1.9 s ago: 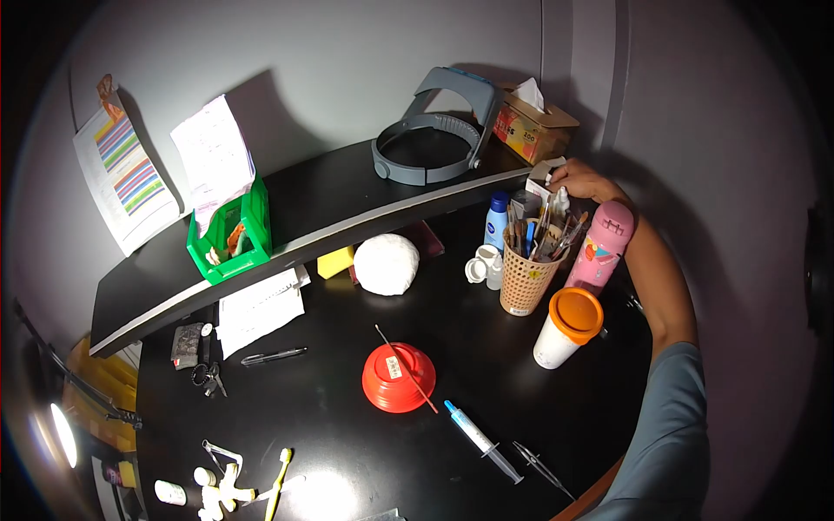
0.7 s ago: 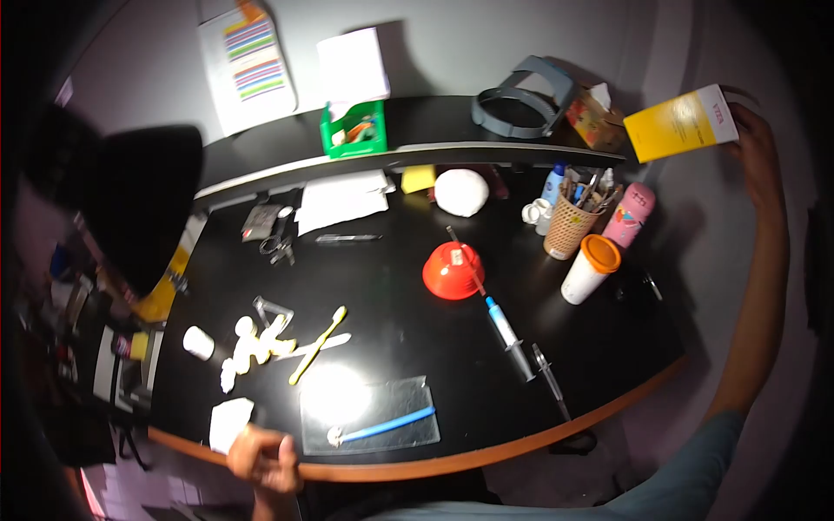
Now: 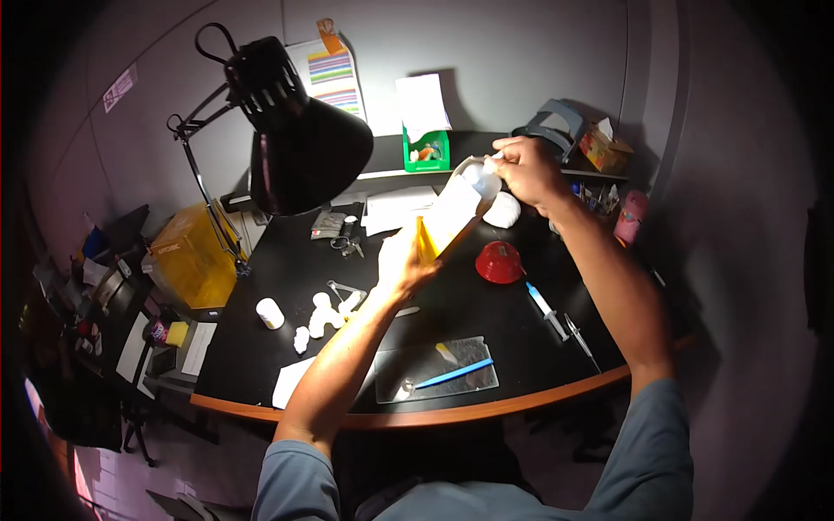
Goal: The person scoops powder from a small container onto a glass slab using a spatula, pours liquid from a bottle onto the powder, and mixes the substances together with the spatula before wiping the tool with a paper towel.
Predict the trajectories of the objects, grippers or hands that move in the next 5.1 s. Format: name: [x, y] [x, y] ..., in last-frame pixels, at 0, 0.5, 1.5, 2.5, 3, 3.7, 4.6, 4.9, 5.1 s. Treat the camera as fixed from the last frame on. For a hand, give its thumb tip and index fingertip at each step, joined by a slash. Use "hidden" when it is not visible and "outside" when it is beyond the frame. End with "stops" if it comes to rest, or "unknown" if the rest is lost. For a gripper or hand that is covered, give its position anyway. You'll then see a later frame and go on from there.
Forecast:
yellow and white cardboard box: [450, 219] [382, 208] [628, 129] [609, 170] [601, 185] stops
clear dropper bottle with yellow label: [478, 186] [473, 248] [457, 282] [457, 282] [457, 282] [457, 282] [438, 322] [443, 336] [445, 330]
small white bottle cap: [496, 158] [485, 189] [460, 251] [460, 251] [460, 251] [460, 251] [412, 278] [417, 290] [420, 282]
left hand: [439, 260]/[418, 215] [394, 238]/[369, 219] [507, 256]/[524, 182] unknown
right hand: [487, 161]/[491, 162] [480, 211]/[481, 210] [639, 125]/[664, 116] unknown

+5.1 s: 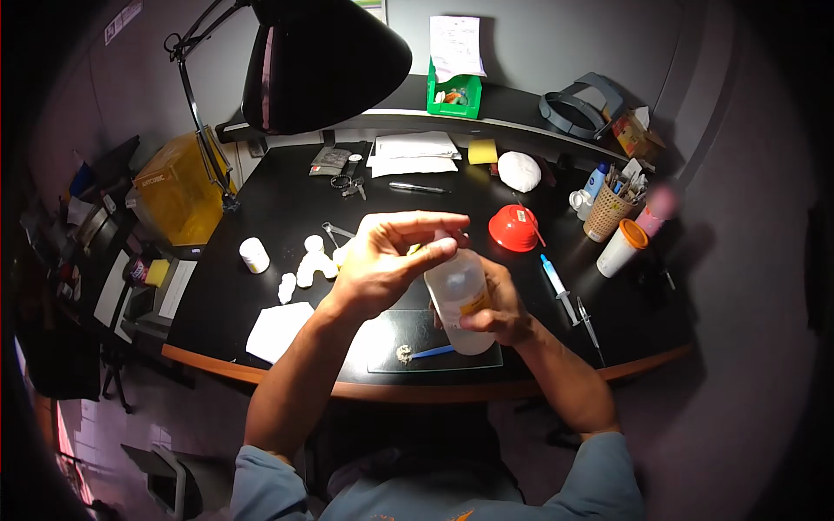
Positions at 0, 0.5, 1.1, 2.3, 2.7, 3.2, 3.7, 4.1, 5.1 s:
clear dropper bottle with yellow label: [460, 298] [453, 287] [461, 283] [451, 283] [451, 285] [457, 304] [454, 307] [454, 306] [451, 287]
small white bottle cap: [444, 238] hidden hidden hidden hidden hidden [336, 331] [337, 332] [399, 291]
left hand: [454, 247]/[465, 221] [470, 232]/[439, 233] [448, 247]/[422, 250] [432, 251]/[410, 255] [388, 231]/[365, 267] [351, 315]/[344, 346] [354, 319]/[342, 352] [356, 320]/[342, 352] [405, 300]/[398, 286]
right hand: [461, 322]/[433, 268] [442, 315]/[440, 263] [448, 312]/[447, 262] [440, 310]/[442, 262] [448, 310]/[443, 263] [460, 305]/[431, 299] [458, 305]/[425, 306] [458, 306]/[424, 306] [452, 308]/[439, 258]

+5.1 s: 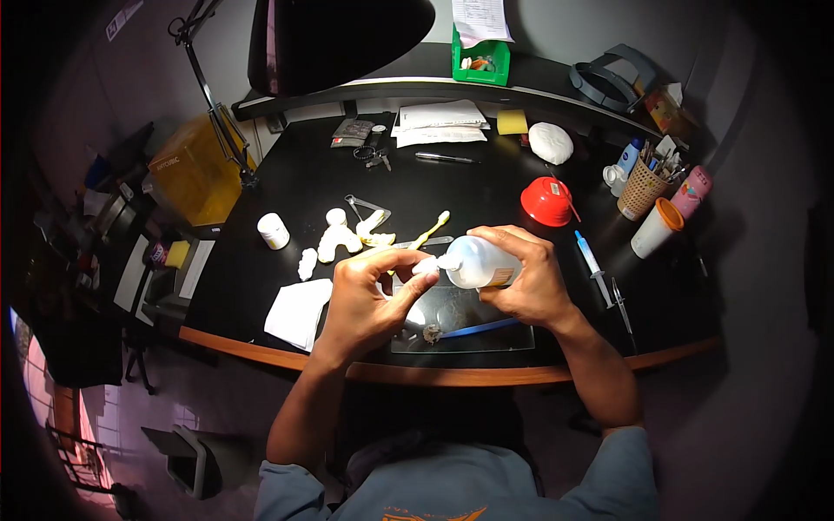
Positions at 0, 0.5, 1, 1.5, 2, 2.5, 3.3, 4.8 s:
clear dropper bottle with yellow label: [482, 263] [498, 239] [511, 226] stops
small white bottle cap: [426, 267] [467, 213] [527, 182] stops
blue plastic spatula: [480, 328] [480, 328] [480, 328] [481, 329] [495, 333] [466, 354] [468, 354] [476, 352]
left hand: [432, 277]/[425, 261] [459, 252]/[478, 199] [396, 317]/[395, 292] [388, 336]/[396, 306] [400, 347]/[399, 319] [408, 356]/[402, 323] [408, 353]/[401, 324] [407, 356]/[400, 331]
right hand: [483, 285]/[470, 231] [485, 264]/[489, 217] [489, 237]/[511, 202] [486, 331]/[479, 319] [490, 337]/[491, 330] [475, 369]/[465, 350] [481, 370]/[466, 349] [484, 365]/[471, 348]

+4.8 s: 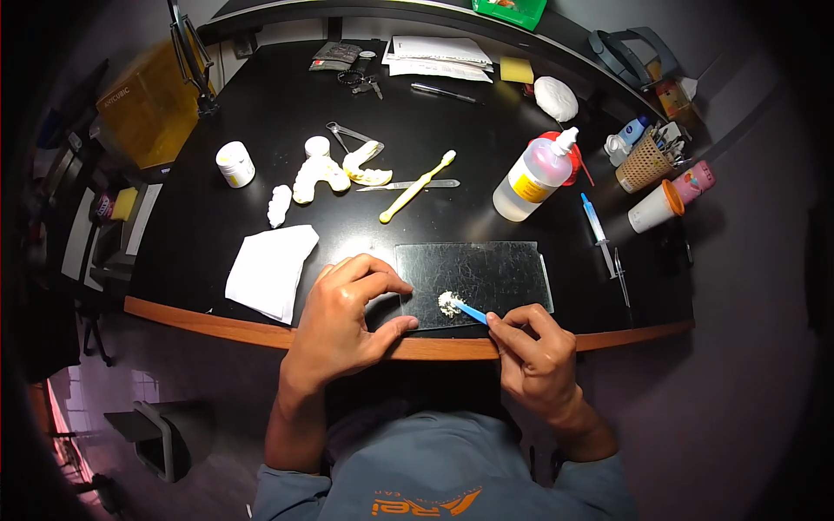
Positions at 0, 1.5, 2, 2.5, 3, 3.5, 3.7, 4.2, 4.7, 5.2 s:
left hand: [411, 325]/[403, 294] [414, 325]/[402, 299] [414, 323]/[400, 302] [413, 325]/[402, 303] [414, 324]/[402, 303] [415, 324]/[401, 304] [413, 325]/[402, 305] [415, 324]/[400, 305] [415, 324]/[402, 303] [524, 193]/[508, 144]
right hand: [498, 335]/[488, 316] [494, 333]/[486, 316] [493, 335]/[486, 318] [502, 336]/[492, 315] [491, 351]/[479, 325] [493, 334]/[487, 317] [488, 328]/[481, 311] [496, 334]/[489, 318] [501, 331]/[493, 318] [502, 321]/[501, 308]

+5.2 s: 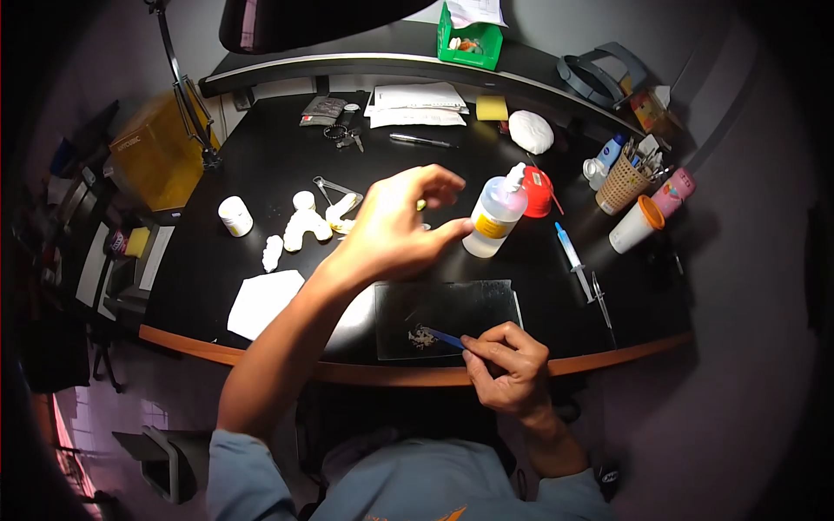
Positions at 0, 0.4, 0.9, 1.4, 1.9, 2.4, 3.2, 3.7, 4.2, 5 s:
clear dropper bottle with yellow label: [494, 218] [494, 218] [494, 218] [494, 218] [497, 221] [475, 199] [358, 354] [380, 351] [383, 352] [362, 341]
small white bottle cap: [517, 173] [519, 174] [521, 176] [454, 208] hidden hidden [437, 243] stops
left hand: [472, 232]/[458, 189] [531, 184]/[523, 178] [535, 191]/[517, 181] [460, 219]/[447, 210] [480, 247]/[481, 186] [482, 236]/[480, 170] [352, 386]/[356, 325] [350, 379]/[358, 338] [355, 375]/[360, 335] [350, 370]/[347, 318]

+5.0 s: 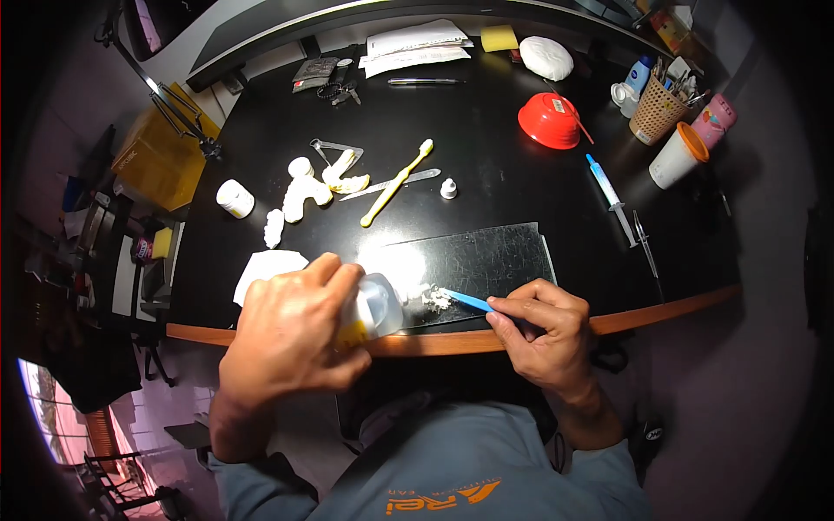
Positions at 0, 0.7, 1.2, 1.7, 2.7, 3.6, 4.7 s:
clear dropper bottle with yellow label: [365, 313] [320, 266] stops
blue plastic spatula: [482, 305] [465, 318] [461, 320] [471, 315] [484, 303] [470, 309] [470, 315]
left hand: [352, 347]/[343, 290] [360, 287]/[306, 234] [391, 354]/[380, 326] [417, 349]/[405, 318] stops
right hand: [491, 314]/[491, 299] [480, 330]/[474, 320] [478, 333]/[469, 322] [484, 323]/[478, 315] [500, 308]/[491, 304] [491, 317]/[476, 310] [490, 327]/[476, 316]

